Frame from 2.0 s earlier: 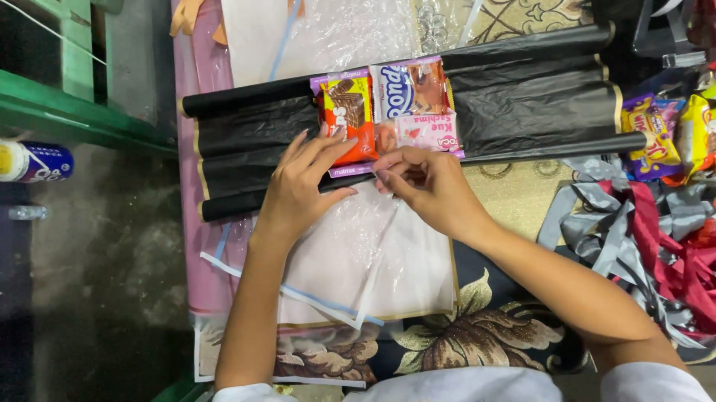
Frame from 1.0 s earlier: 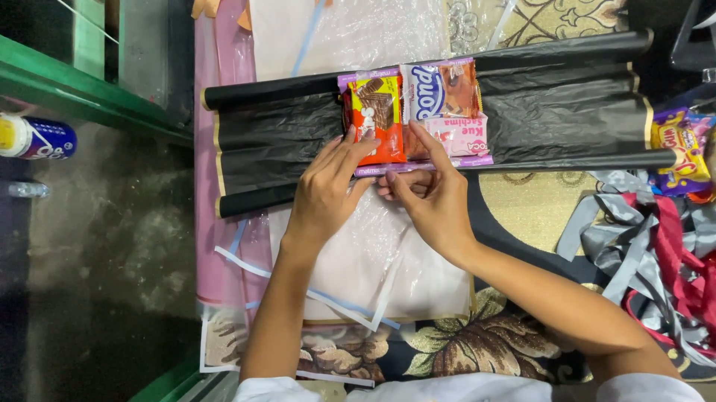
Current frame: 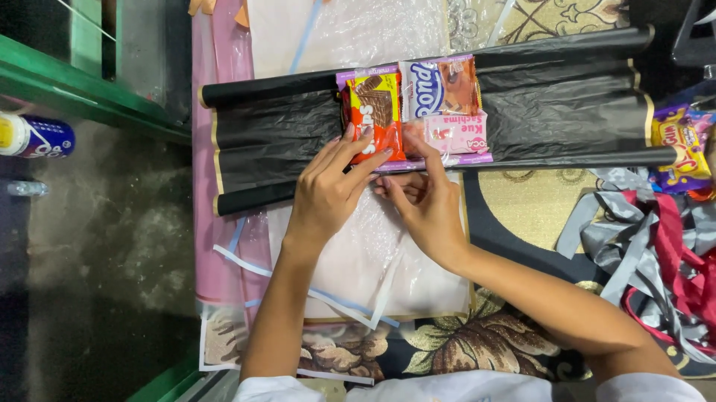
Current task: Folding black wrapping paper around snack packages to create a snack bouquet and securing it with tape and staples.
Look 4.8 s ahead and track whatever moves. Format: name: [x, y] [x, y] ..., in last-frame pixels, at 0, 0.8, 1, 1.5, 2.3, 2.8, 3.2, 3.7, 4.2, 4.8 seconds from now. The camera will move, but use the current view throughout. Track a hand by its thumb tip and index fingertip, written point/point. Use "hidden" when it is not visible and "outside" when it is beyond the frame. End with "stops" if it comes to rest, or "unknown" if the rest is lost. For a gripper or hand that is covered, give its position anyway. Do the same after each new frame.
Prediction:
snack bundle in black wrapping paper: [414, 115] [414, 116] [414, 116] [408, 115] [374, 94] [413, 102] [427, 109] stops
left hand: [378, 172]/[387, 157] [376, 170]/[388, 156] [377, 166]/[391, 146] [424, 210]/[398, 186] [407, 179]/[342, 153] [382, 155]/[345, 110] [386, 194]/[359, 154] [393, 257]/[371, 205] [413, 244]/[396, 195] [422, 231]/[413, 189]
right hand: [387, 182]/[406, 132] [395, 183]/[396, 136] [398, 185]/[396, 134] [430, 125]/[422, 115] [430, 73]/[441, 64] [464, 182]/[471, 129] [474, 208]/[488, 150] [468, 254]/[490, 191] [455, 257]/[460, 188] [450, 247]/[451, 181]

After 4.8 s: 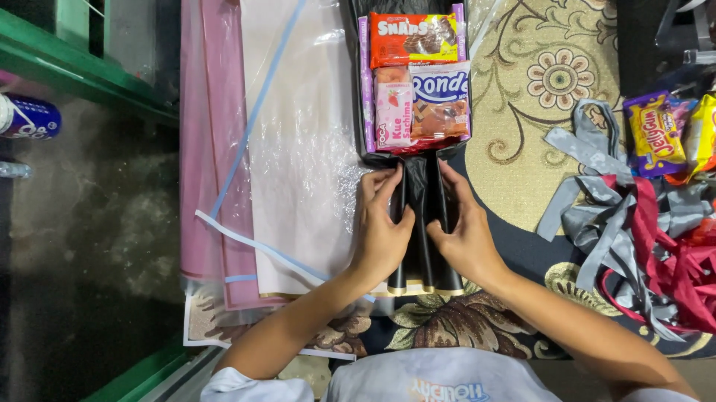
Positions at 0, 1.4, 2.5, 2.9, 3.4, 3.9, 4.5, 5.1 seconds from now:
left hand: [408, 209]/[400, 167] [413, 195]/[414, 164] [405, 177]/[403, 166] [417, 175]/[408, 191] [416, 183]/[412, 169] [415, 184]/[408, 165] [414, 177]/[425, 162] [429, 184]/[437, 160]
right hand: [434, 224]/[437, 159] [436, 184]/[416, 175] [415, 147]/[410, 138] [420, 161]/[433, 149] [433, 182]/[438, 171] [440, 186]/[430, 159] [442, 193]/[433, 163] [449, 190]/[432, 169]

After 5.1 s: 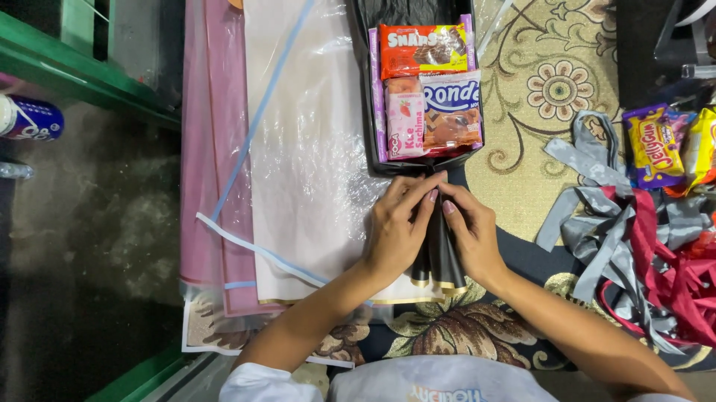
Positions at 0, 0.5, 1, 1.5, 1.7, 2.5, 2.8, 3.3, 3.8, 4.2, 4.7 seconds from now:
piece of clear tape: hidden hidden hidden hidden hidden outside outside [715, 84] [711, 90] outside [465, 179]
left hand: [429, 195]/[437, 171] [430, 195]/[444, 180] [430, 194]/[442, 184] [431, 194]/[446, 185] [431, 194]/[447, 185] [429, 193]/[444, 183] stops
right hand: [449, 201]/[432, 180] [458, 199]/[454, 179] [494, 178]/[474, 169] outside outside outside outside outside/[702, 106] [706, 98]/[693, 110] outside/[700, 121] [474, 170]/[467, 182]

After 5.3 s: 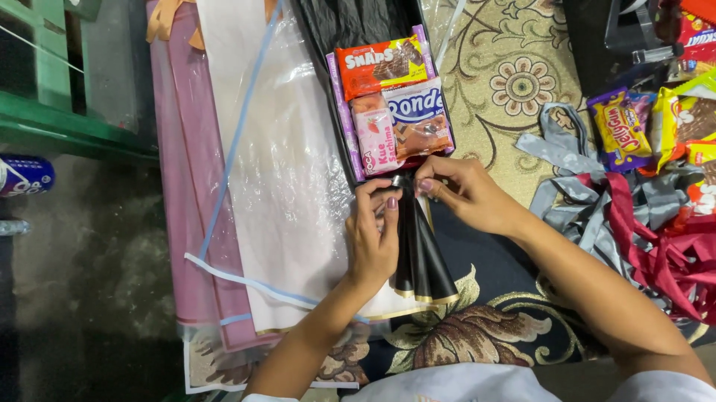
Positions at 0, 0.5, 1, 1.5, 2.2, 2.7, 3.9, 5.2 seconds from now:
left hand: [393, 199]/[390, 183] [382, 188]/[388, 192] [382, 186]/[387, 192] [385, 188]/[390, 194] [388, 186]/[393, 187] [393, 182]/[394, 186] [395, 209]/[410, 189] [401, 202]/[410, 189]
right hand: [416, 178]/[416, 189] [405, 176]/[398, 186] [419, 173]/[405, 125] [420, 172]/[417, 155] [414, 175]/[427, 173] [415, 184]/[413, 179] [424, 187]/[409, 183] [429, 197]/[409, 191]

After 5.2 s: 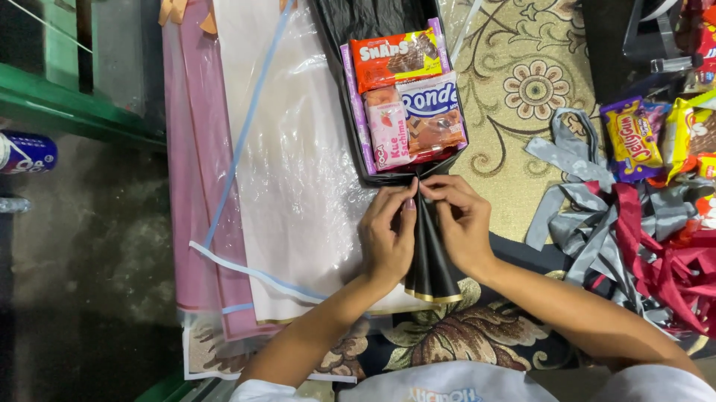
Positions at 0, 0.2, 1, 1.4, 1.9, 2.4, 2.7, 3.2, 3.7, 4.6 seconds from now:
snack bundle in black wrapping paper: [405, 98] [408, 98] [405, 99] [423, 145] [432, 172] [435, 170] [436, 171] [443, 179] stops
left hand: [410, 199]/[420, 187] [398, 200]/[401, 177] [372, 173]/[345, 138] [391, 225]/[373, 188] [359, 108]/[347, 95] [355, 103]/[378, 95] [367, 104]/[394, 103] [391, 118]/[406, 111] [401, 124]/[406, 115] [416, 170]/[380, 190]
right hand: [437, 195]/[418, 189] [457, 183]/[438, 176] [476, 136]/[480, 102] [481, 192]/[478, 155] [493, 72]/[484, 64] [496, 72]/[474, 72] [497, 81]/[466, 79] [500, 82]/[462, 98] [473, 93]/[439, 96] [470, 131]/[505, 164]

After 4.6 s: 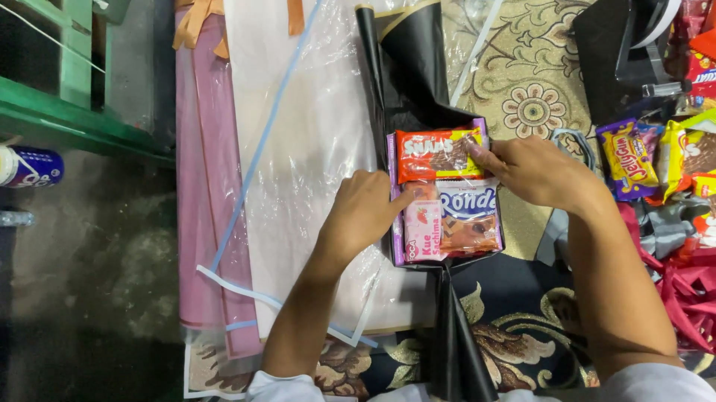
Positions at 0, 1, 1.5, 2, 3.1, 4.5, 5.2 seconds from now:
snack bundle in black wrapping paper: [445, 194] [374, 147] [381, 152] [374, 145] [427, 109] [427, 112] [427, 104]
left hand: [417, 188]/[382, 208] [391, 138]/[396, 87] [369, 189]/[308, 175] [426, 221]/[334, 171] [414, 253]/[385, 206] [457, 236]/[427, 184] [438, 227]/[411, 203]
right hand: [469, 151]/[503, 183] [391, 222]/[385, 212] [432, 131]/[430, 124] [423, 123]/[417, 129] [468, 255]/[485, 194] [462, 254]/[451, 192] [427, 169]/[441, 180]

